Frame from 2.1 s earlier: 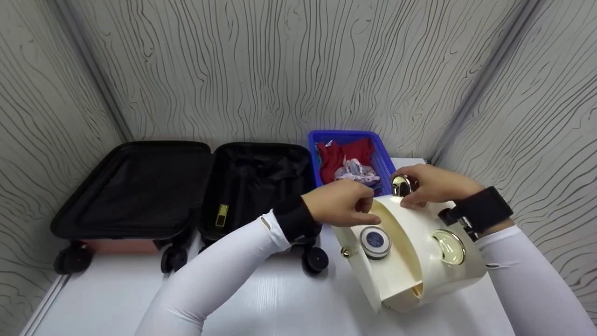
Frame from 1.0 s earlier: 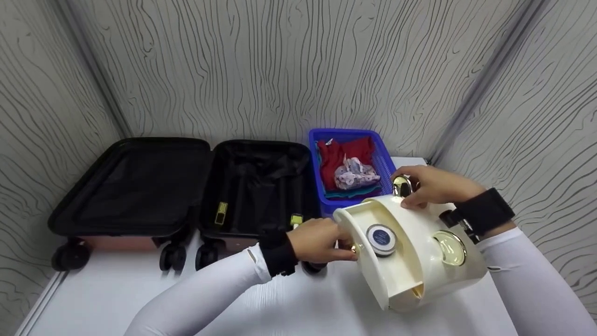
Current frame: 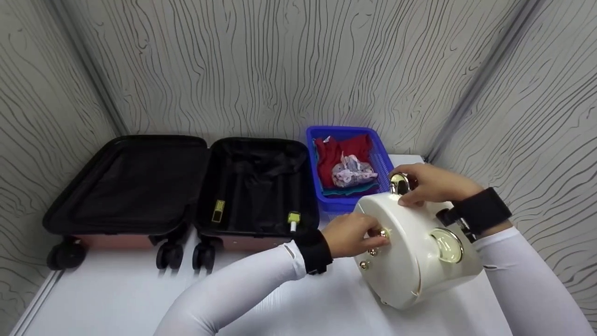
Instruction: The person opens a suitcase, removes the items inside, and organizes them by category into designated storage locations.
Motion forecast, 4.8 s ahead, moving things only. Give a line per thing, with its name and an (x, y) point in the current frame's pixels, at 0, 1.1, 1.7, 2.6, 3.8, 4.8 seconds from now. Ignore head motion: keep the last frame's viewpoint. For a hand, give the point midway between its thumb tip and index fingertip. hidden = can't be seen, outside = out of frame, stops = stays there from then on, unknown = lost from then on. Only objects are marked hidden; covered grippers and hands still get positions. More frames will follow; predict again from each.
left hand: (388, 251) (359, 266) (349, 268) (312, 218) (311, 217) (370, 257)

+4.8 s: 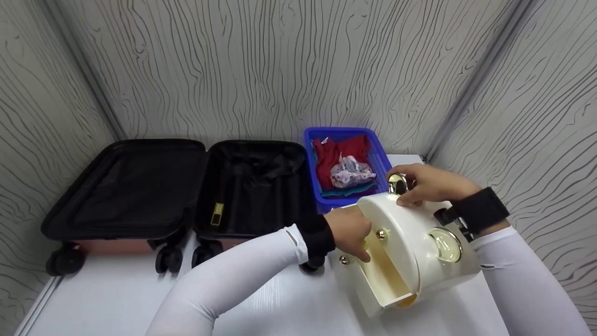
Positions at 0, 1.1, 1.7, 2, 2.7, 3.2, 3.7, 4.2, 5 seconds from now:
left hand: (369, 257) (367, 262) (344, 261) (346, 272) (362, 267) (378, 263) (368, 273) stops

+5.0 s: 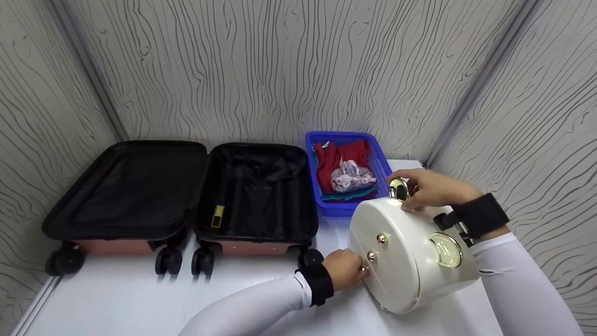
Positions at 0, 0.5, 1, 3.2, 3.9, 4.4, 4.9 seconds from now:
black and gold lipstick: (217, 217) (217, 217) (217, 217) hidden (341, 226) (355, 275) (354, 279)
left hand: (366, 281) (358, 284) (341, 290) unknown

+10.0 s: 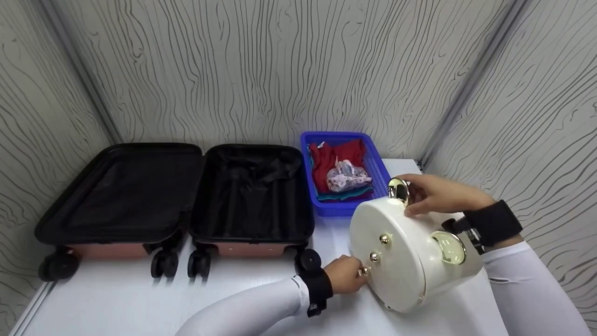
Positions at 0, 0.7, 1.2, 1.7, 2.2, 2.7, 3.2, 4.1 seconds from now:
cream cosmetic organizer with drawers and gold ears: (415, 254) (415, 249) (413, 248) (424, 249) (430, 247) (434, 247) (447, 231) (450, 195)
left hand: (369, 285) (321, 252) (296, 249) stops
right hand: (404, 206) (422, 236) (440, 243) (475, 248) (449, 245) (428, 238) (453, 232) (457, 189)

